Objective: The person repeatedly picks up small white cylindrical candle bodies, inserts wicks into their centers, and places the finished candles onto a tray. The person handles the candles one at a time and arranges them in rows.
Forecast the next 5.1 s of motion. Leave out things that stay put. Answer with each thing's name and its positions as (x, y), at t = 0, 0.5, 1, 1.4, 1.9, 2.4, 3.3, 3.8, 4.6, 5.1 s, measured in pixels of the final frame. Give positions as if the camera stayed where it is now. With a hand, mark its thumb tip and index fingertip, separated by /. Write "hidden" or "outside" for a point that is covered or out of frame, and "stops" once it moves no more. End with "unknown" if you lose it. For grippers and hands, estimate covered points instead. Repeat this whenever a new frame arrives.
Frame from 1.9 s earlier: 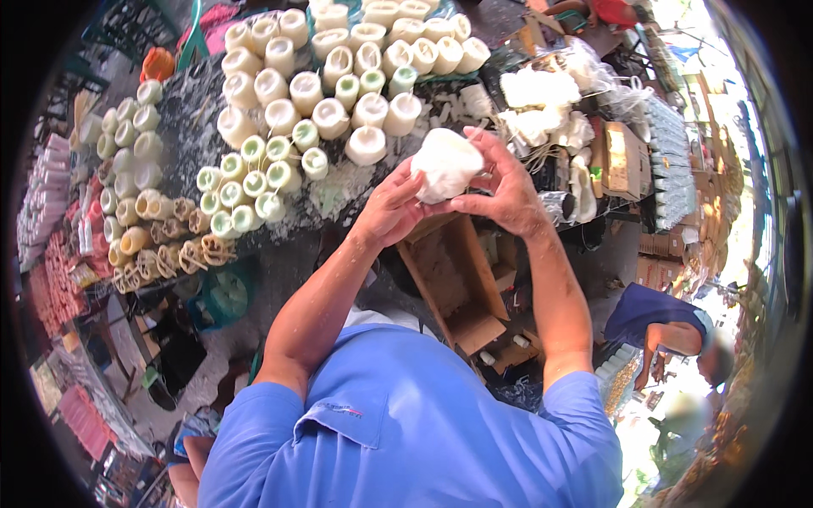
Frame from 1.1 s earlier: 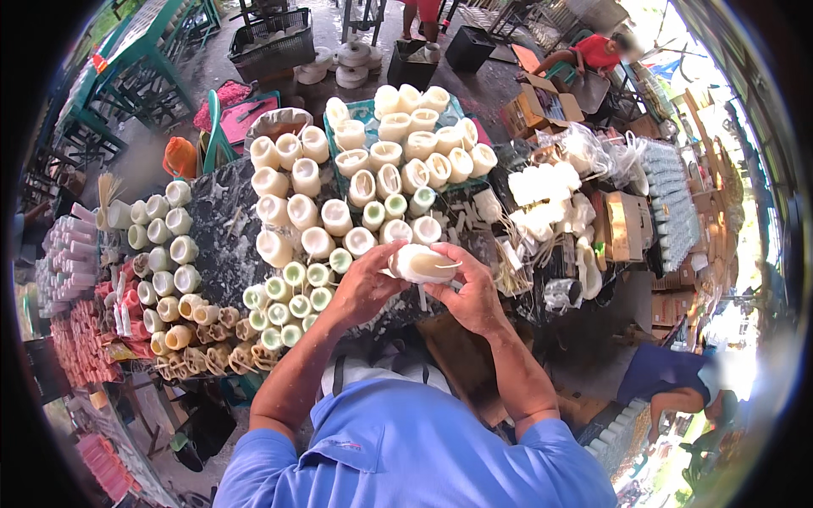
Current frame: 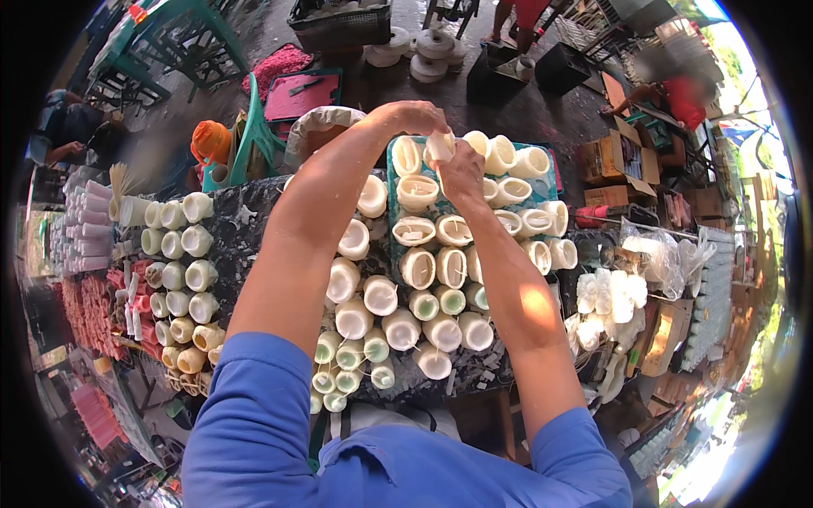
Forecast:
cream hollow candle shell: (474, 145) (474, 145) (474, 145) (469, 153) (532, 161) (464, 431) (444, 389) stops
small white wax piece: hidden hidden hidden hidden hidden hidden hidden (520, 334) (461, 396) (468, 401)
left hand: (451, 131)/(436, 136) (445, 134)/(440, 136) (448, 130)/(444, 127) (468, 136)/(470, 135) (517, 124)/(521, 114) (455, 415)/(458, 406) (430, 385)/(431, 373) (453, 397)/(455, 390) (435, 409)/(446, 404) (437, 400)/(446, 396)
right hand: (433, 160)/(449, 146) (434, 163)/(449, 152) (439, 168)/(454, 156) (470, 292)/(480, 281) (474, 364)/(485, 352) (482, 357)/(489, 352) (487, 297)/(490, 279) (509, 343)/(512, 330) (457, 400)/(460, 392) (464, 404)/(469, 393)

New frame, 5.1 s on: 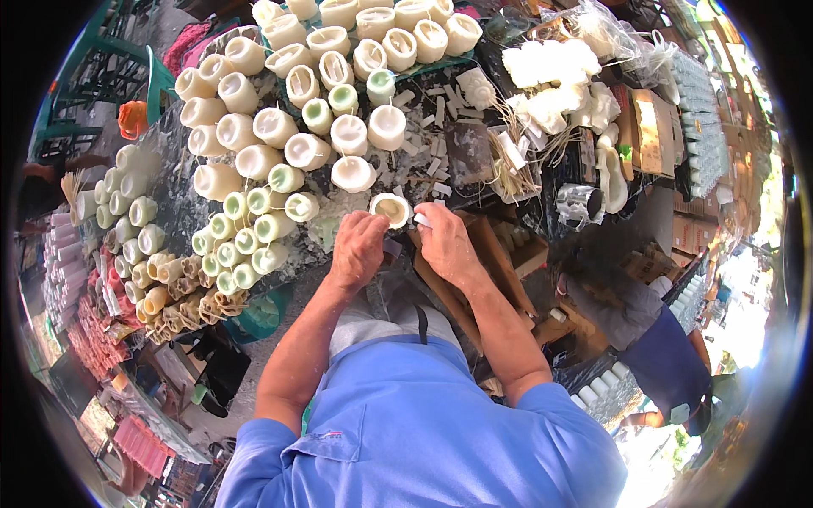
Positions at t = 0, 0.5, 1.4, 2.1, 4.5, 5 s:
small white wax piece: (420, 220) (388, 219) hidden hidden hidden hidden
left hand: (382, 228)/(387, 218) (385, 205)/(384, 199) (381, 221)/(380, 217) (384, 236)/(387, 230) (378, 215)/(379, 207) (379, 213)/(380, 207)
right hand: (418, 226)/(417, 208) (393, 225)/(393, 210) (417, 190)/(419, 180) (399, 216)/(396, 202) (438, 137)/(441, 132) (442, 122)/(447, 115)

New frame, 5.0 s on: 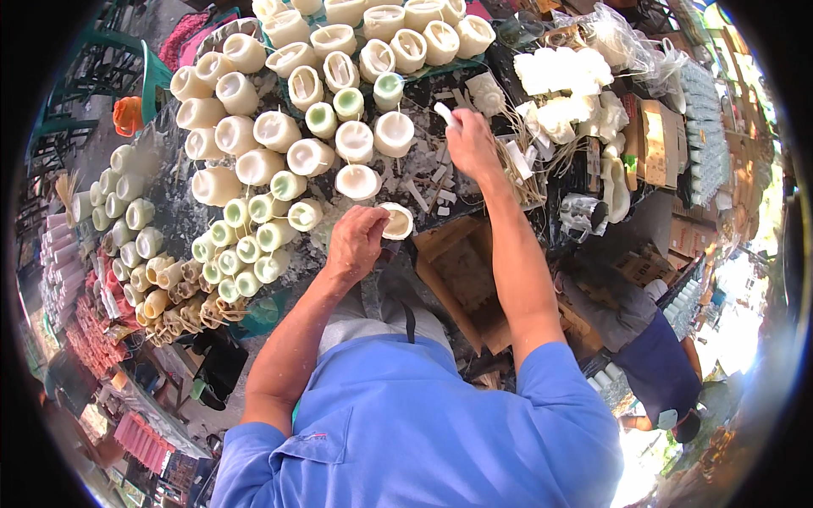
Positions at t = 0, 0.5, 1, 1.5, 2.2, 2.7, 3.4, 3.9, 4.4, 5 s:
white wax strip: (446, 114) (396, 279) (394, 233) (398, 261) hidden hidden hidden hidden hidden hidden
white wax strip: hidden hidden hidden hidden hidden (456, 96) (405, 281) (423, 255) (434, 247) (417, 217)
left hand: (384, 222)/(385, 216) (393, 274)/(391, 272) (363, 257)/(362, 249) (397, 256)/(387, 242) (405, 241)/(410, 229) (368, 258)/(365, 246) (396, 277)/(396, 274) (385, 244)/(380, 226) (373, 238)/(369, 218) (383, 238)/(377, 209)
right hand: (449, 128)/(454, 120) (397, 281)/(398, 277) (394, 239)/(398, 229) (403, 269)/(399, 255) (451, 123)/(452, 129) (457, 104)/(460, 94) (403, 291)/(402, 281) (416, 259)/(411, 252) (423, 250)/(419, 243) (417, 223)/(418, 216)

